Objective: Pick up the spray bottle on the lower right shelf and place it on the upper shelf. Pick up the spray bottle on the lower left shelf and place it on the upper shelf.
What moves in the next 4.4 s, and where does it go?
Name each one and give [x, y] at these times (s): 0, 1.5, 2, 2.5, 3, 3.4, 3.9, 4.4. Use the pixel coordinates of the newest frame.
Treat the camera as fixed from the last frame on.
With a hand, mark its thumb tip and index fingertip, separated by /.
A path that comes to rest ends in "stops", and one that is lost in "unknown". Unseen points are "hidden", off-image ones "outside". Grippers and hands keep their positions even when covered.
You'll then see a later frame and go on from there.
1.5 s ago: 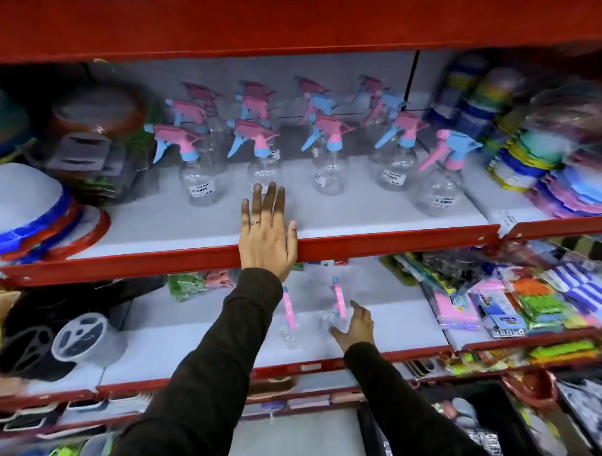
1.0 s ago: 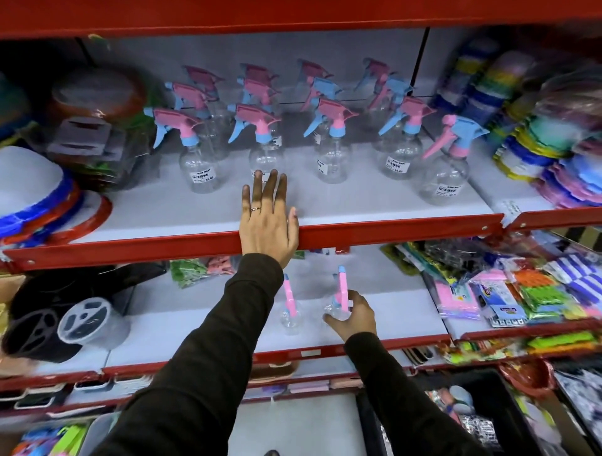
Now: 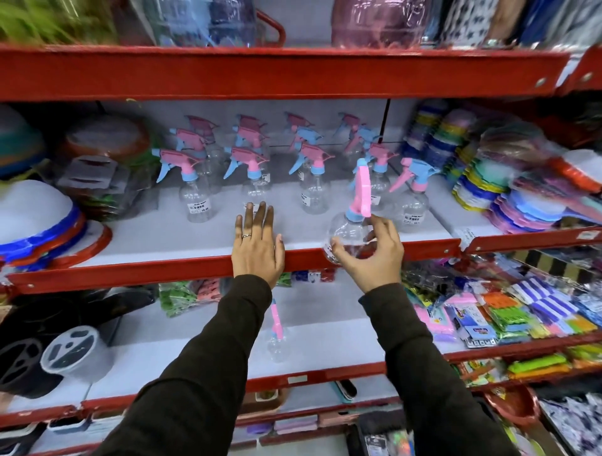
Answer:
clear spray bottle with pink head: [353, 222] [325, 201] stops
clear spray bottle with pink head: [278, 338] [278, 338] [278, 338] [278, 338] [278, 338] [278, 338] [283, 326] [277, 284]
left hand: [277, 235]/[266, 209] [278, 235]/[265, 207] [278, 235]/[265, 207] [278, 236]/[261, 209] [203, 234]/[185, 211] stops
right hand: [336, 241]/[356, 217] [308, 218]/[337, 199] [313, 219]/[334, 197] [308, 220]/[336, 200] [274, 305]/[287, 286] [261, 355]/[286, 328] [263, 343]/[282, 324] [253, 310]/[280, 280]

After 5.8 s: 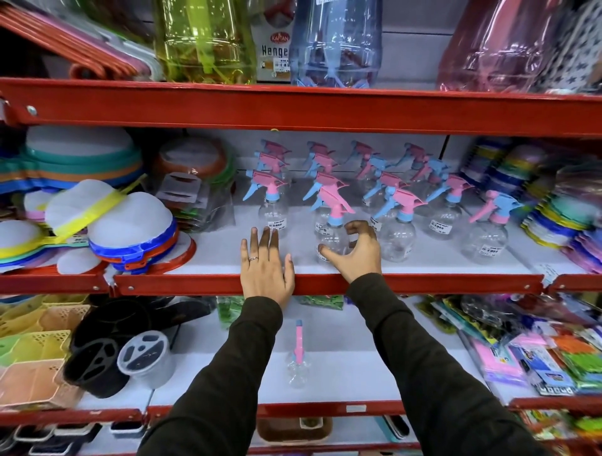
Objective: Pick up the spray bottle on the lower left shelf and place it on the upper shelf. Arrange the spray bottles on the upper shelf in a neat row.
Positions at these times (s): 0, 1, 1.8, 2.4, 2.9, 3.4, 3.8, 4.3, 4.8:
clear spray bottle with pink head: [298, 361] [298, 361] [298, 361] [292, 351] [297, 343] [293, 356] [283, 283] [270, 227] [274, 229]
left hand: [287, 255]/[270, 233] [289, 257]/[271, 233] [231, 254]/[219, 234] [231, 253]/[219, 233] [231, 254]/[219, 235] stops
right hand: [320, 247]/[345, 230] [327, 248]/[354, 225] [295, 362]/[307, 341] [278, 371]/[294, 348] [280, 362]/[299, 336] [281, 379]/[295, 347] [271, 308]/[290, 278] [260, 248]/[278, 224] [258, 249]/[283, 224]

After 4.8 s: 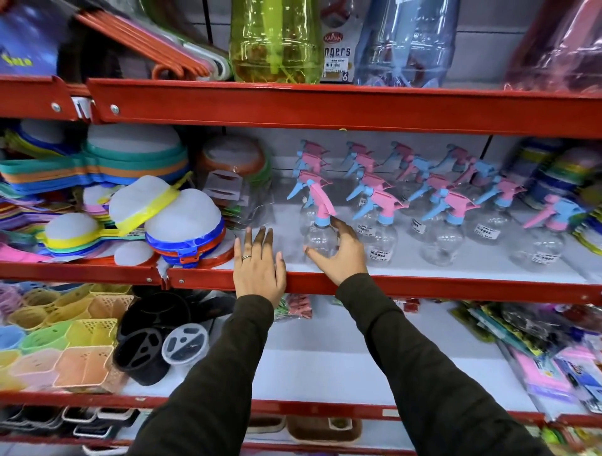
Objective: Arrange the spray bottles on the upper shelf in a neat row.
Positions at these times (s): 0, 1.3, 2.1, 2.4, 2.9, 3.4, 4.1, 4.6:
left hand: [278, 254]/[265, 237] [284, 249]/[273, 247] [302, 234]/[301, 232] [313, 252]/[315, 239] [372, 236]/[360, 235] [373, 237]/[365, 237] [443, 247]/[434, 237] [449, 240]/[446, 247]
right hand: [306, 248]/[329, 224] [311, 249]/[338, 224] [322, 251]/[339, 233] [371, 260]/[370, 245] [399, 246]/[403, 232] [396, 249]/[398, 233] [475, 256]/[473, 238] [467, 255]/[466, 237]

